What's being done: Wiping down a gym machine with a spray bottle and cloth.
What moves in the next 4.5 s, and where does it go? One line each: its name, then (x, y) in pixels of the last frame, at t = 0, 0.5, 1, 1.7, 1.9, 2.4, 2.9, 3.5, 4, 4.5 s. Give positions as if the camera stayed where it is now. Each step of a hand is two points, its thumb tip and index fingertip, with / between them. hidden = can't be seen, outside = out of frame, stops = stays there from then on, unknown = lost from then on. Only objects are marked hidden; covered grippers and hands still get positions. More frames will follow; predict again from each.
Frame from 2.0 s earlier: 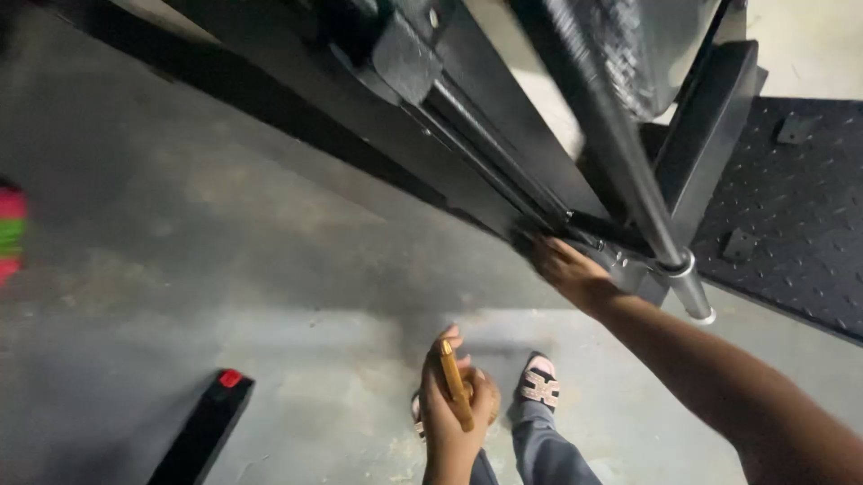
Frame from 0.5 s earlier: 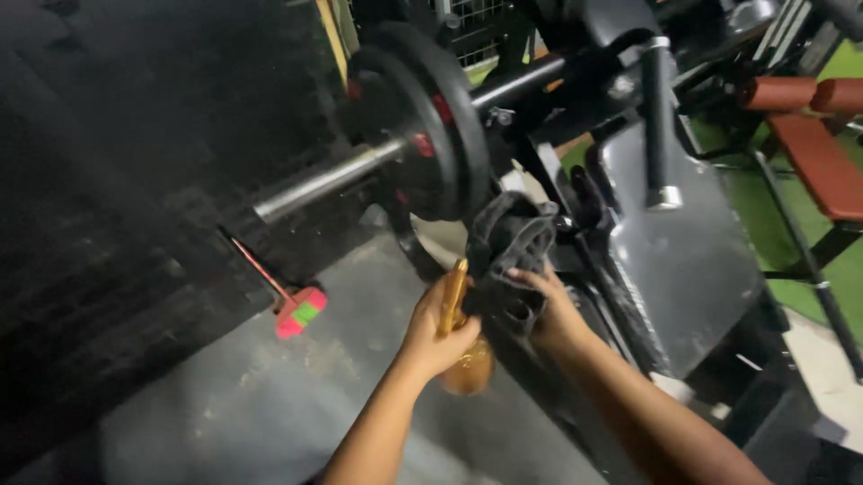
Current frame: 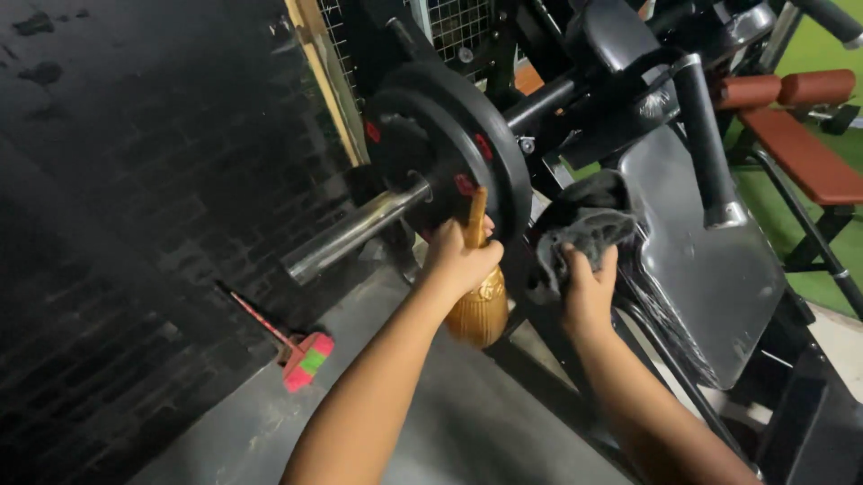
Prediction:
amber spray bottle: (476, 286) (463, 278) (440, 293) (341, 294) (339, 297) (338, 289) (341, 281) (344, 279) (336, 265) (338, 265)
dark gray cloth: (580, 236) (449, 130) (480, 244) (433, 186) (405, 132) (392, 154) (385, 152) (422, 240) (432, 216) (439, 247)
left hand: (495, 241)/(487, 226) (471, 235)/(446, 197) (444, 249)/(417, 213) (343, 256)/(302, 212) (338, 259)/(302, 220) (335, 254)/(307, 217) (337, 247)/(320, 217) (343, 245)/(326, 230) (335, 243)/(315, 212) (334, 241)/(313, 208)
right hand: (569, 248)/(586, 228) (457, 171)/(455, 113) (493, 273)/(482, 250) (438, 224)/(425, 187) (367, 153)/(379, 134) (377, 174)/(368, 147) (375, 169)/(361, 139) (432, 269)/(417, 253) (426, 245)/(420, 224) (431, 288)/(417, 253)

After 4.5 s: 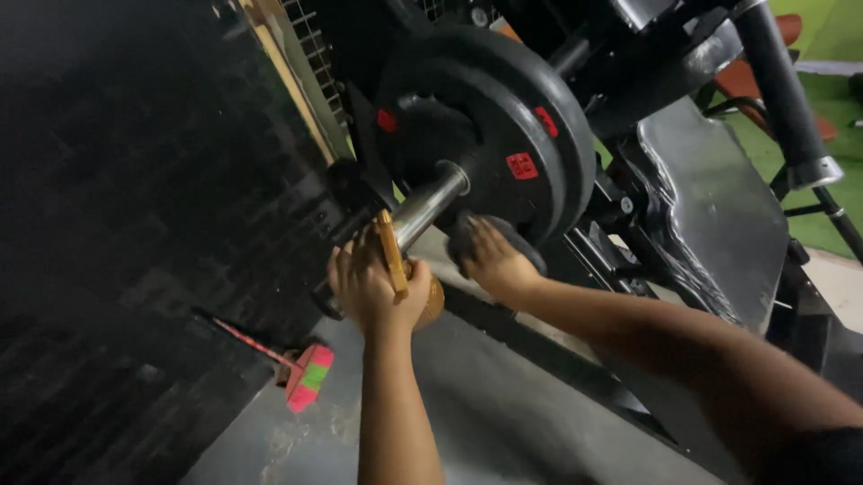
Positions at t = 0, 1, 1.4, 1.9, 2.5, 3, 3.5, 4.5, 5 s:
amber spray bottle: (414, 284) (416, 288) (412, 280) (405, 264) (414, 292) (394, 412) (348, 471) (395, 451) (385, 424)
dark gray cloth: (492, 242) (529, 250) (471, 243) (438, 237) (552, 245) (462, 187) (319, 308) (382, 270) (318, 331)
left hand: (403, 257)/(374, 220) (406, 258)/(385, 225) (400, 253)/(383, 220) (401, 246)/(387, 224) (410, 265)/(400, 229) (393, 377)/(385, 318) (337, 435)/(308, 385) (379, 417)/(346, 375) (361, 394)/(322, 362)
right hand: (490, 290)/(468, 252) (508, 271)/(487, 245) (457, 270)/(447, 253) (413, 236)/(401, 224) (560, 279)/(536, 266) (464, 196)/(466, 137) (344, 323)/(330, 286) (349, 248)/(369, 239) (305, 340)/(297, 314)

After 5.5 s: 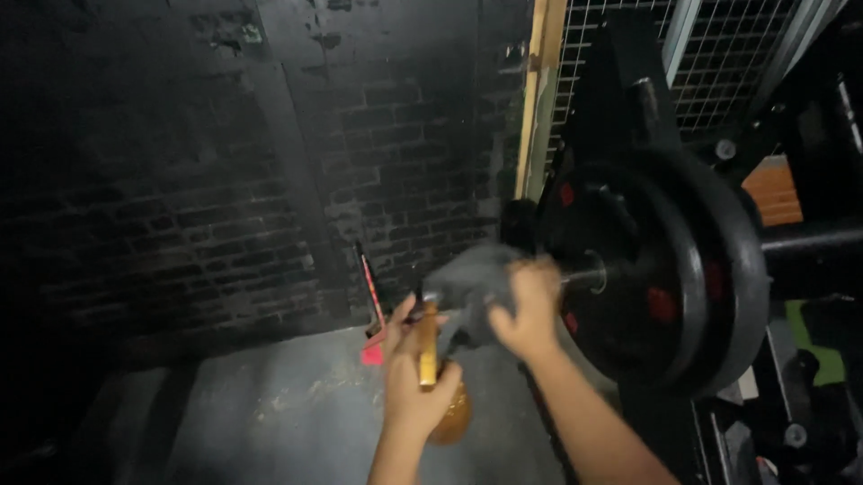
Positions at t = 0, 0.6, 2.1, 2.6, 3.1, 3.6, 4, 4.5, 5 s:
amber spray bottle: (444, 391) (452, 370) (456, 375) (457, 385) (446, 389) (431, 435) (446, 471) outside outside
dark gray cloth: (475, 286) (517, 299) (566, 309) (538, 265) (521, 258) (464, 278) (493, 328) outside outside
left hand: (450, 363)/(440, 317) (463, 340)/(461, 311) (471, 345)/(474, 317) (474, 355)/(475, 328) (453, 358)/(458, 329) (438, 402)/(432, 365) (451, 439)/(445, 398) outside outside
right hand: (491, 303)/(509, 268) (522, 292)/(511, 298) (559, 289)/(526, 287) (521, 280)/(542, 260) (533, 281)/(537, 264) (442, 288)/(457, 263) (514, 345)/(508, 317) (699, 484)/(691, 464) outside

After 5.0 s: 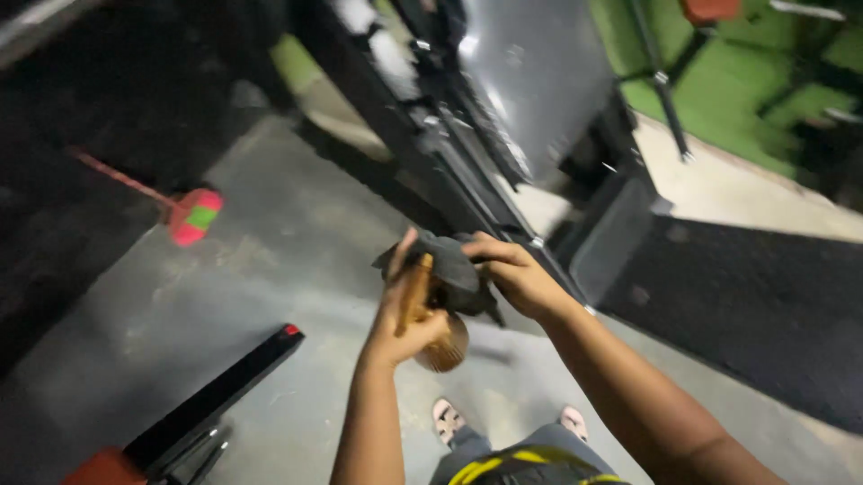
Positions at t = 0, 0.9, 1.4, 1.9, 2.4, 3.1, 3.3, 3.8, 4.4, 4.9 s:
amber spray bottle: (433, 326) (548, 349) (531, 331) (569, 318) (605, 300) (586, 264) (577, 265) (560, 284) (534, 294) (535, 290)
dark gray cloth: (445, 272) (552, 304) (545, 293) (653, 254) (681, 273) (629, 188) (626, 224) (624, 209) (558, 276) (603, 218)
left hand: (441, 306)/(432, 249) (553, 331)/(547, 283) (531, 316)/(532, 280) (572, 306)/(568, 283) (612, 275)/(603, 272) (588, 256)/(580, 238) (582, 268)/(570, 242) (570, 295)/(553, 261) (538, 294)/(520, 274) (539, 285)/(521, 265)
right hand: (485, 270)/(468, 256) (550, 339)/(523, 272) (550, 297)/(540, 281) (671, 251)/(668, 225) (701, 276)/(709, 264) (641, 205)/(642, 188) (605, 244)/(604, 223) (617, 217)/(615, 200) (539, 314)/(535, 305) (571, 246)/(572, 239)

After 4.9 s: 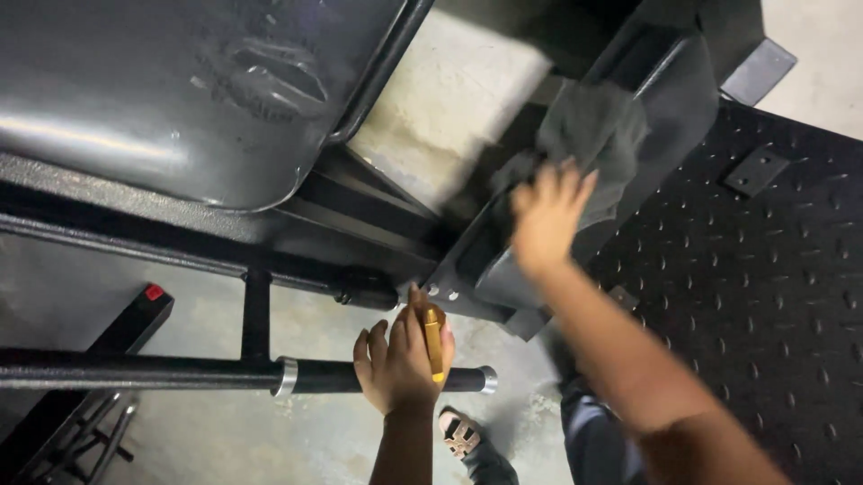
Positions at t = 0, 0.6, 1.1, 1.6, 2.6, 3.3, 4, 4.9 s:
amber spray bottle: (431, 338) (434, 321) (449, 315) (500, 325) (495, 329) (444, 324) (438, 333) (420, 344)
dark gray cloth: (583, 151) (707, 54) (612, 215) (684, 174) (555, 272) (509, 215) (500, 228) (478, 248)
left hand: (441, 323)/(411, 290) (445, 331)/(415, 302) (459, 310)/(426, 278) (515, 306)/(492, 261) (516, 313)/(496, 269) (458, 321)/(421, 290) (442, 312)/(410, 293) (428, 330)/(395, 317)
right hand: (520, 209)/(523, 194) (648, 118)/(665, 87) (556, 251)/(594, 215) (699, 142)/(733, 125) (600, 236)/(617, 236) (505, 237)/(490, 207) (504, 268)/(490, 257) (467, 294)/(459, 284)

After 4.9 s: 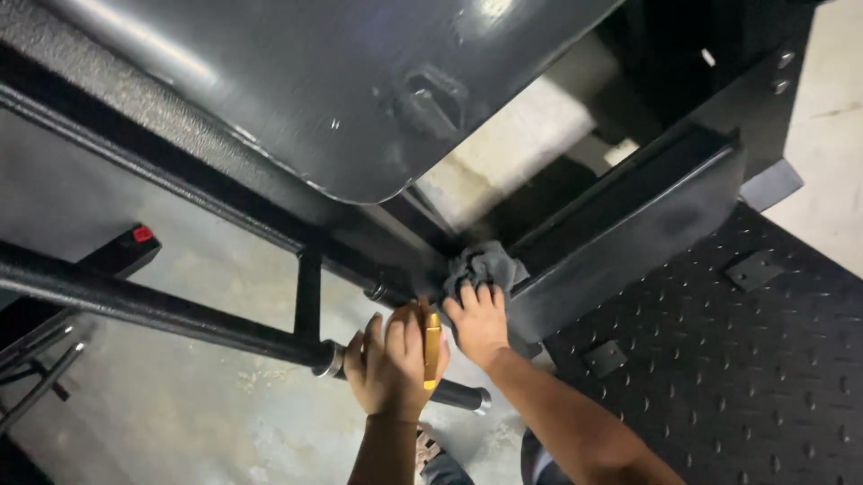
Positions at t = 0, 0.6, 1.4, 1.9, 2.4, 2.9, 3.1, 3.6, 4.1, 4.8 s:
amber spray bottle: (429, 344) (416, 354) (431, 334) (451, 479) outside hidden hidden hidden hidden hidden
dark gray cloth: (483, 272) (609, 165) (550, 250) (532, 369) outside hidden hidden hidden hidden hidden
left hand: (438, 333)/(412, 312) (423, 335)/(394, 319) (437, 326)/(410, 302) (493, 472)/(479, 414) unknown
right hand: (461, 312)/(455, 301) (577, 222)/(575, 203) (539, 299)/(545, 257) (592, 314)/(523, 308) outside/(598, 392) unknown

